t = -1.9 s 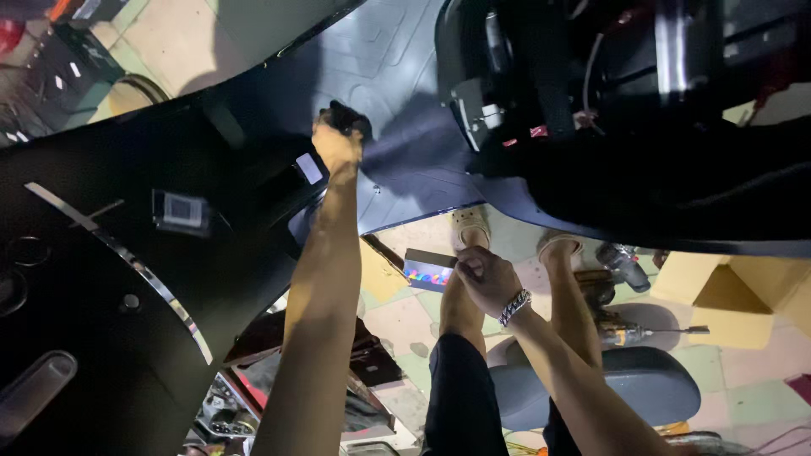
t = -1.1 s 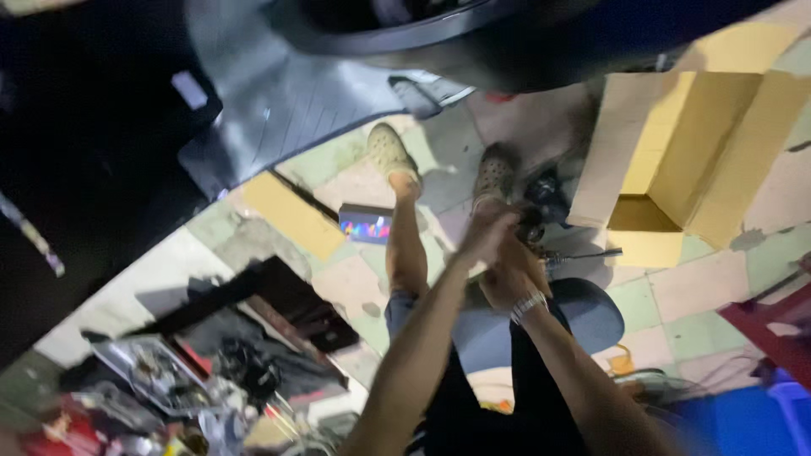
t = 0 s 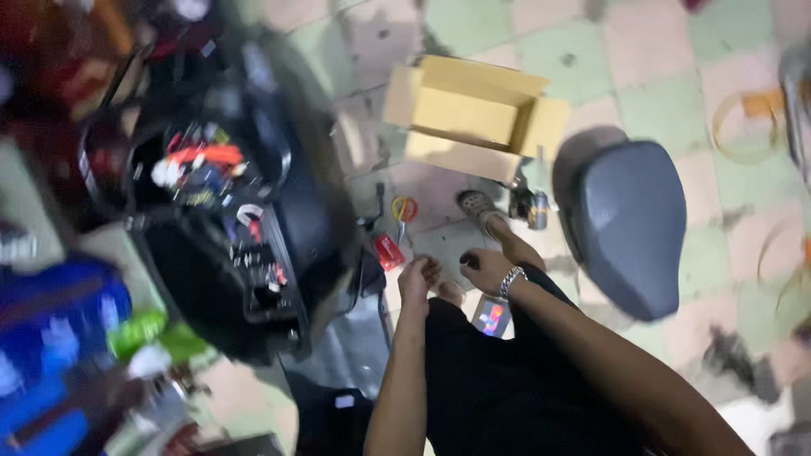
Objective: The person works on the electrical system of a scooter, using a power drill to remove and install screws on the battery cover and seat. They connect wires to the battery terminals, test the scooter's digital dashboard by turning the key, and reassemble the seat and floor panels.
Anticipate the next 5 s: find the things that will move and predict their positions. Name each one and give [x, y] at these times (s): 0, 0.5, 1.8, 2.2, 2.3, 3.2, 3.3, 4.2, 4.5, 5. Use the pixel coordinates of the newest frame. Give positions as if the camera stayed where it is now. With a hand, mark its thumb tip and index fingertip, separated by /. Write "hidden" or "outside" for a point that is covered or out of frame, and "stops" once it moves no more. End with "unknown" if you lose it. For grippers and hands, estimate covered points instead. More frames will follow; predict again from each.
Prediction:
dark gray scooter seat: [631, 225] [631, 225] [703, 99] [317, 211] [164, 315] [157, 245] [158, 245] outside outside outside
black plastic storage bucket: hidden hidden hidden hidden hidden hidden hidden [197, 245] [232, 223] [205, 244]
left hand: [424, 260]/[430, 256] [539, 264]/[542, 267] [637, 125]/[589, 131] [131, 238]/[164, 214] outside/[26, 291] [98, 222]/[123, 235] [99, 220]/[117, 232] outside [293, 450]/outside outside
right hand: [464, 267]/[467, 259] [597, 280]/[596, 277] [747, 141]/[761, 131] [458, 210]/[443, 155] [309, 283]/[311, 249] [273, 227]/[286, 226] [270, 215]/[287, 214] [270, 280]/[285, 281] [256, 166]/[275, 166] [245, 235]/[249, 223]

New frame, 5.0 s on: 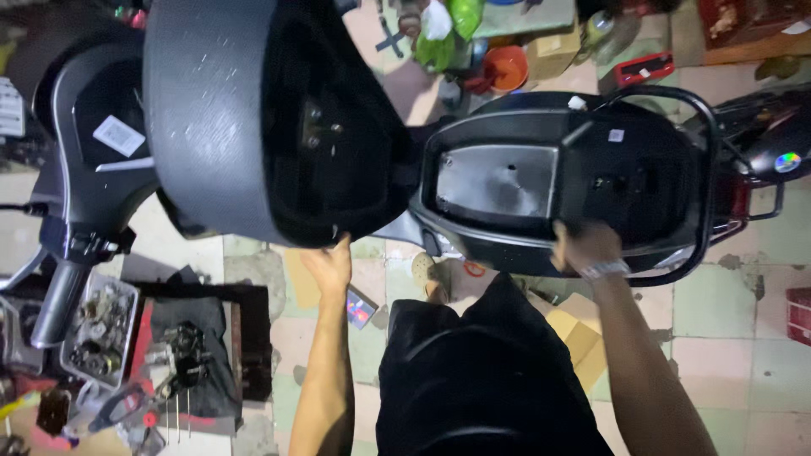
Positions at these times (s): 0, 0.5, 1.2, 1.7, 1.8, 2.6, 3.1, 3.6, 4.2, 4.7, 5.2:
dark gray scooter seat: [272, 124] [291, 209] [273, 218] [275, 136] [280, 127] [391, 116] stops
black plastic storage bucket: [551, 180] [548, 172] [530, 167] [533, 175] [548, 168] [633, 159] [714, 149] [585, 181] [614, 185] stops
white connector on orange cable: [578, 101] [578, 101] [578, 101] [578, 101] [578, 101] [578, 101] [578, 101] [566, 129] [558, 178] [566, 167] [570, 159]
left hand: [347, 233]/[328, 224] [355, 271]/[345, 263] [366, 282]/[352, 275] [350, 245]/[342, 244] [354, 247]/[336, 238] [651, 258]/[657, 240] [663, 253]/[662, 237] [676, 123]/[665, 97] [617, 150]/[615, 148] [617, 146]/[615, 144] [622, 141]/[620, 139]
right hand: [549, 224]/[555, 224] [434, 137]/[451, 133] [437, 137]/[460, 138] [435, 146]/[443, 113] [450, 155]/[463, 120] [686, 234]/[666, 239] [586, 207]/[584, 194] [560, 189]/[561, 167] [587, 231]/[591, 204] [582, 223]/[596, 219] [612, 201]/[599, 205]

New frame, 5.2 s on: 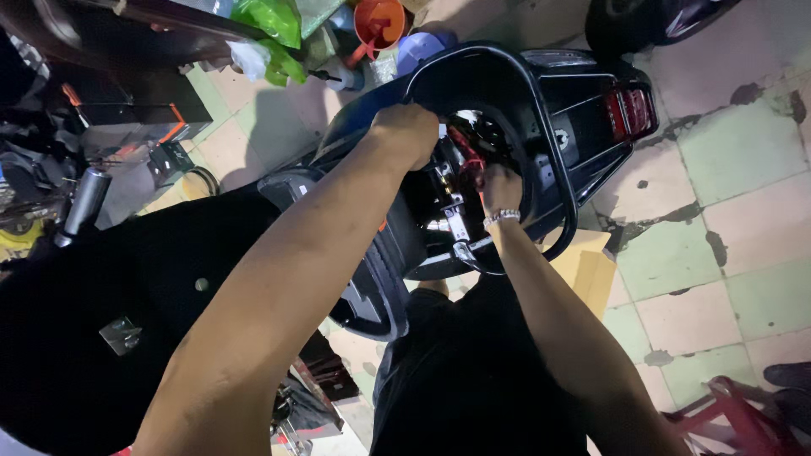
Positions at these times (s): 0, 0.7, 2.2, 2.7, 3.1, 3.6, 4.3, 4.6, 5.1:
white connector on orange cable: [441, 130] [446, 126] [477, 123] [471, 146] [474, 147] [455, 120] [466, 121] stops
white connector on red wires: hidden [473, 157] [494, 154] [499, 157] [498, 157] [479, 126] [488, 126] [488, 124] hidden
small gray metal module: hidden hidden hidden hidden hidden hidden [457, 168] [469, 162] [469, 187]
left hand: [411, 155]/[418, 143] [419, 152]/[426, 140] [496, 129]/[477, 141] [491, 155]/[477, 152] [493, 151]/[484, 150] [447, 125]/[452, 112] [457, 131]/[467, 123] [457, 134]/[467, 130] [452, 123]/[458, 113]
right hand: [491, 165]/[484, 171] [473, 158]/[474, 163] [495, 160]/[491, 170] [509, 160]/[496, 168] [505, 155]/[494, 161] [463, 188]/[464, 170] [472, 188]/[479, 156] [489, 173]/[490, 167] [490, 189]/[473, 178]

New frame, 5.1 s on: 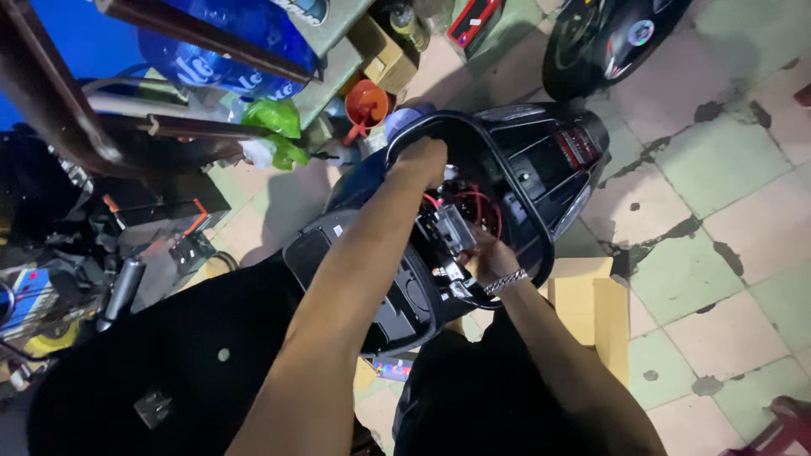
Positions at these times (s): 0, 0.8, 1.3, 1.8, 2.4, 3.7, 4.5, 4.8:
black plastic storage bucket: [374, 281] [384, 270] [364, 284] [377, 273] [387, 262] [399, 248] stops
small metal screws: hidden hidden hidden hidden hidden hidden [399, 362] [465, 389]
left hand: [429, 178]/[434, 169] [456, 206]/[456, 196] [455, 219]/[453, 198] [461, 192]/[457, 175] [372, 303]/[367, 294] [340, 329]/[332, 321] [403, 357]/[406, 351] [472, 394]/[476, 390]
right hand: [473, 229]/[457, 221] [480, 224]/[469, 218] [506, 233]/[503, 220] [478, 228]/[468, 219] [480, 243]/[477, 215] [354, 402]/[358, 386] [436, 418]/[438, 407] [479, 428]/[484, 421]

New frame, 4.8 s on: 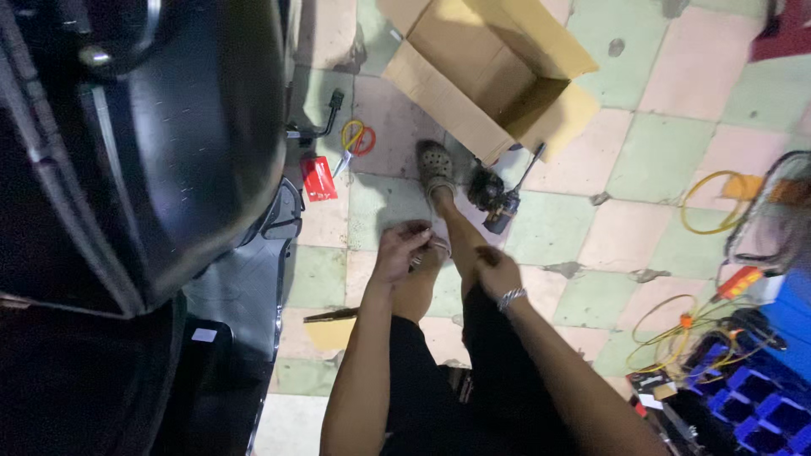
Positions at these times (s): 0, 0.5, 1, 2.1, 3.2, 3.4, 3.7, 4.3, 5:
black and red cordless drill: [483, 187] [485, 177] [504, 142] outside outside outside outside [47, 242] [41, 230]
small metal screws: [416, 233] [433, 201] hidden outside outside outside outside hidden hidden
left hand: [425, 230]/[428, 223] [435, 199]/[439, 196] [434, 170]/[438, 176] outside outside outside outside [42, 378]/[84, 363] [128, 296]/[135, 283]
right hand: [477, 258]/[478, 247] [489, 190]/[497, 169] [505, 153]/[499, 131] [383, 449]/[274, 325] [30, 268]/outside outside [12, 291]/outside [95, 209]/[40, 204] [84, 188]/[51, 179]

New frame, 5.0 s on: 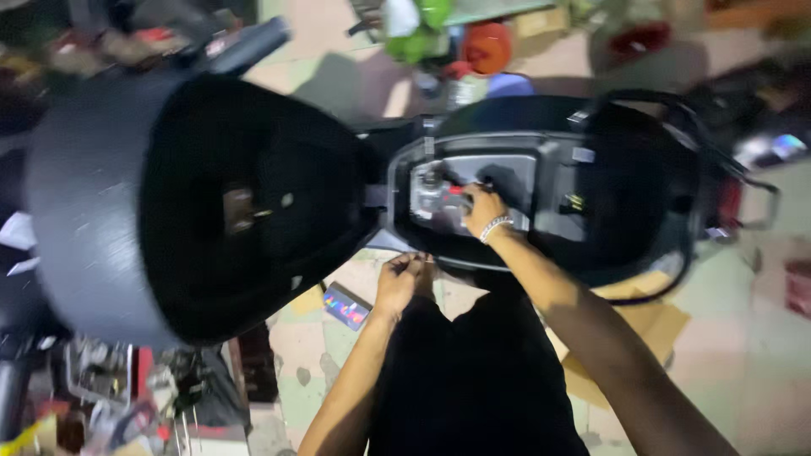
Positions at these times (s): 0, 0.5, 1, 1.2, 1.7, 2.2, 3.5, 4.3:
black plastic storage bucket: [520, 203] [514, 198] [549, 198] [549, 199] [545, 200] [544, 199] [546, 200] [531, 204]
black and red cordless drill: [444, 196] [520, 199] stops
left hand: [421, 260]/[428, 261] [612, 271]/[607, 253] [623, 280]/[612, 266] [619, 280]/[607, 269] [622, 280]/[612, 268] [618, 281]/[609, 267] [620, 283]/[610, 268] [669, 187]/[641, 168]
right hand: [465, 205]/[467, 187] [666, 240]/[637, 234] [587, 222]/[581, 212] [577, 198]/[562, 191] [579, 183]/[560, 178] [581, 179]/[560, 178] [612, 217]/[602, 206] [619, 220]/[600, 213]

